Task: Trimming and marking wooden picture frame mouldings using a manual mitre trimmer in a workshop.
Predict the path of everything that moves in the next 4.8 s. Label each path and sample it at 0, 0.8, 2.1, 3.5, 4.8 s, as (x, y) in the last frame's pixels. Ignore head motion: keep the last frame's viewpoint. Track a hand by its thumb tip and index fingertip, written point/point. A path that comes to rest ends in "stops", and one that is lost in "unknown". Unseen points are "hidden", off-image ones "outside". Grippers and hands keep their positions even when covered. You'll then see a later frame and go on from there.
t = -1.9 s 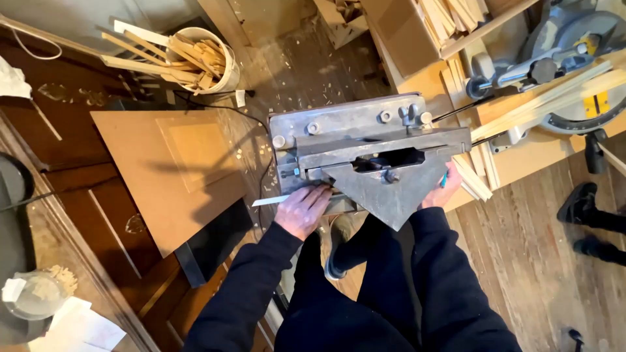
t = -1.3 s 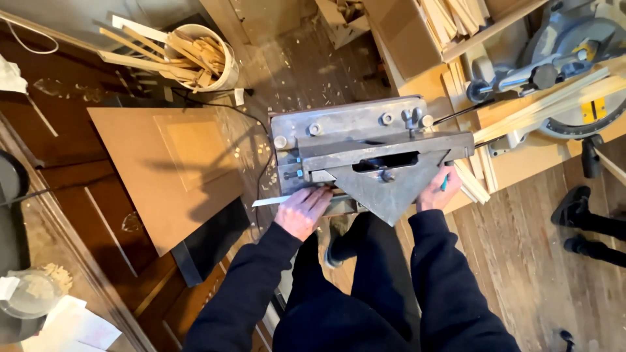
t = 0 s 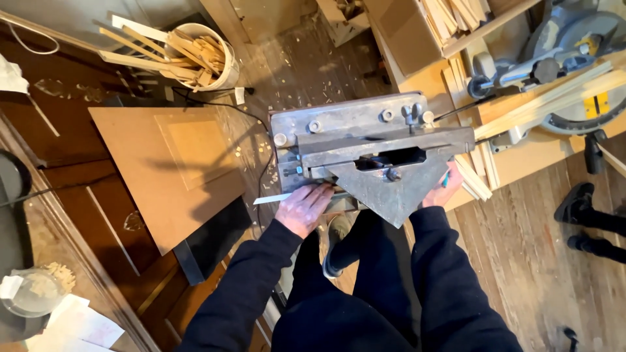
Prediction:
teal pencil: (446, 179) hidden (443, 181) (448, 261) (546, 212)
short mitred wooden moulding: (294, 197) (296, 198) (294, 197) (318, 260) (411, 324)
short mitred wooden moulding: hidden hidden (424, 174) (414, 210) (528, 171)
left hand: (316, 208)/(330, 188) (326, 201)/(331, 189) (317, 206)/(328, 189) (333, 282)/(351, 267) (417, 315)/(413, 288)
right hand: (439, 163)/(434, 167) (433, 156)/(433, 157) (449, 157)/(427, 158) (425, 236)/(421, 225) (520, 199)/(517, 184)

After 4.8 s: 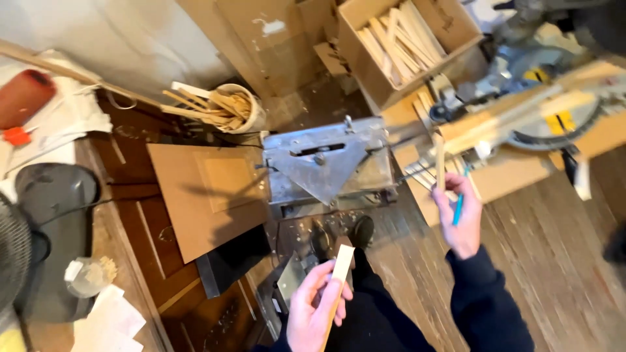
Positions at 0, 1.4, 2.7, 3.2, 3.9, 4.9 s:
teal pencil: (460, 200) (419, 243) (382, 178) (383, 189) (475, 300) (610, 288)
short mitred wooden moulding: (335, 291) (261, 256) (328, 180) (334, 181) (454, 254) (422, 191)
short mitred wooden moulding: (440, 166) (385, 214) (358, 145) (357, 152) (443, 246) (577, 257)
left hand: (337, 282)/(341, 264) (276, 204)/(298, 174) (339, 171)/(345, 139) (338, 178)/(345, 145) (434, 258)/(437, 239) (414, 197)/(397, 193)
right hand: (434, 190)/(436, 179) (390, 219)/(387, 192) (342, 181)/(350, 165) (340, 188)/(351, 171) (442, 287)/(449, 275) (573, 279)/(587, 264)

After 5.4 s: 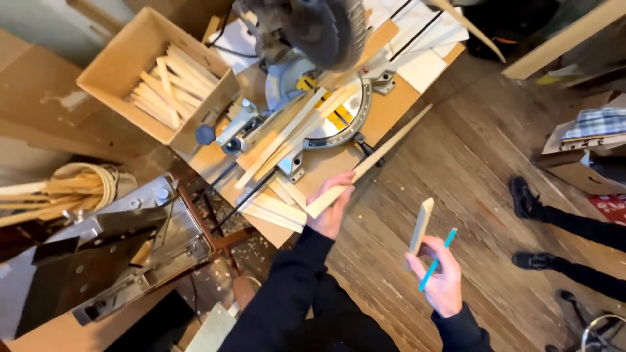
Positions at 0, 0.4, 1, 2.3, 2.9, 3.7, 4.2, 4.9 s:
teal pencil: (437, 260) (447, 266) outside outside outside outside outside outside
short mitred wooden moulding: (421, 229) (406, 216) outside outside outside outside outside outside
long wooden moulding strip: (372, 159) (326, 251) outside outside outside outside outside outside
left hand: (351, 188)/(348, 181) (298, 270)/(305, 264) outside outside outside outside outside outside
right hand: (407, 259)/(418, 240) (416, 261)/(424, 242) outside outside outside outside outside outside

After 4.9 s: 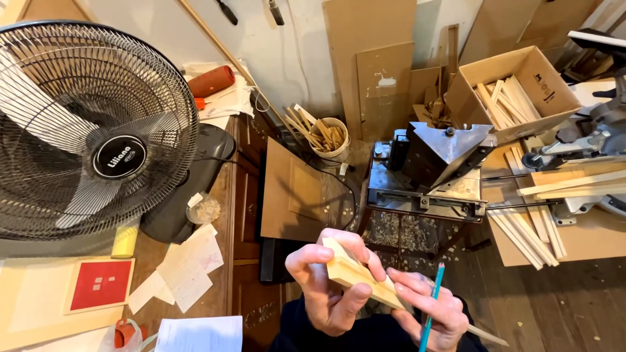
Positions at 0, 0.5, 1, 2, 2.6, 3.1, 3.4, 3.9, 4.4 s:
teal pencil: (431, 308) (427, 307) (427, 308) (435, 314) (433, 314) (432, 312) (431, 311) (428, 308) (503, 317)
short mitred wooden moulding: (362, 280) (355, 282) (354, 287) (351, 298) (352, 304) (349, 302) (347, 294) (354, 264) (352, 237)
long wooden moulding strip: (415, 300) (411, 299) (408, 302) (418, 305) (414, 306) (412, 305) (413, 302) (417, 286) (422, 268)
left hand: (367, 289)/(328, 250) (356, 292)/(322, 258) (365, 298)/(332, 257) (335, 309)/(317, 274) (333, 324)/(316, 277) (335, 314)/(311, 273) (333, 305)/(310, 264) (394, 296)/(395, 255) (382, 265)/(376, 228)
right hand: (391, 313)/(402, 285) (387, 313)/(395, 287) (386, 314)/(396, 288) (385, 317)/(400, 292) (385, 322)/(397, 295) (383, 320)/(395, 293) (384, 319)/(396, 291) (386, 302)/(395, 275) (501, 311)/(466, 270)

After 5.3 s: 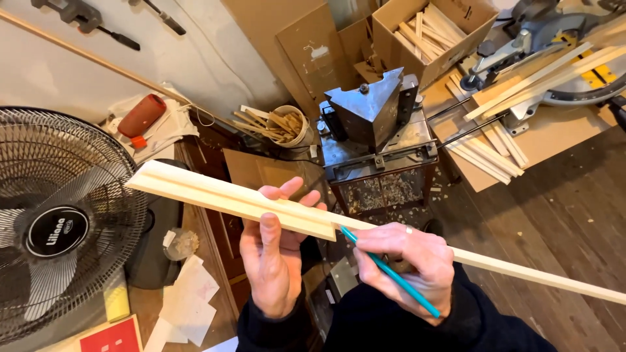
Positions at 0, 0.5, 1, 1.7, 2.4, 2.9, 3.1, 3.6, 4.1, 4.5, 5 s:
teal pencil: (389, 272) (387, 263) (442, 268) (543, 269) (591, 214) (612, 224) (572, 247) (513, 211) (458, 150) (452, 140) (458, 130)
short mitred wooden moulding: (235, 205) (244, 201) (253, 188) (449, 159) (441, 118) stops
long wooden moulding strip: (386, 235) (391, 231) (403, 223) (507, 225) (537, 150) (532, 167) (489, 190) (454, 204) (397, 152) (409, 142) (413, 134)
left hand: (266, 216)/(277, 188) (278, 212)/(287, 185) (287, 199)/(295, 178) (475, 175)/(476, 152) (442, 142)/(431, 137) (542, 169)/(551, 154) (508, 176)/(518, 153) (353, 206)/(359, 193) (320, 177)/(321, 162) (324, 178)/(329, 161) (328, 161)/(329, 154)
right hand: (357, 248)/(362, 241) (358, 242)/(362, 231) (409, 242)/(405, 229) (511, 259)/(513, 248) (567, 204)/(570, 197) (585, 212)/(582, 202) (548, 243)/(546, 229) (494, 206)/(483, 201) (441, 155)/(440, 145) (437, 148)/(433, 140) (440, 140)/(439, 135)

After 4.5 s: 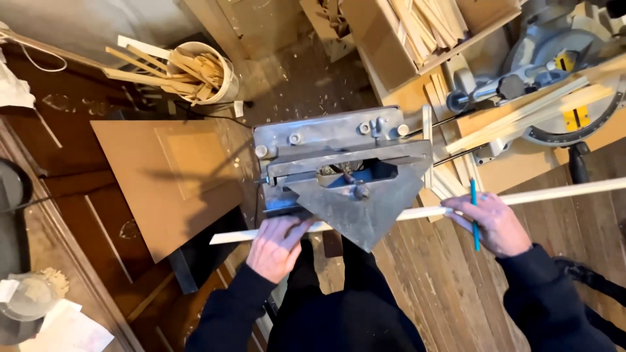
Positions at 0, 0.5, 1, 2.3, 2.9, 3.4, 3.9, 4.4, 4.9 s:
teal pencil: (474, 215) (472, 186) (469, 180) (404, 216) (401, 218) (403, 200) (398, 201) (404, 195) (542, 234)
long wooden moulding strip: (423, 212) (422, 189) (437, 182) (426, 183) (424, 184) (424, 183) (543, 175) (535, 176) (590, 200)
left hand: (299, 245)/(308, 223) (303, 210)/(304, 202) (309, 213)/(311, 202) (309, 212)/(309, 200) (307, 209)/(307, 198) (309, 211)/(304, 205) (312, 211)/(311, 202) (311, 208)/(309, 198) (308, 205)/(306, 196)
right hand: (451, 218)/(447, 205) (448, 193)/(445, 182) (445, 185)/(447, 176) (404, 204)/(397, 192) (394, 207)/(392, 197) (387, 199)/(388, 189) (387, 192)/(387, 183) (392, 204)/(396, 194) (528, 220)/(529, 215)

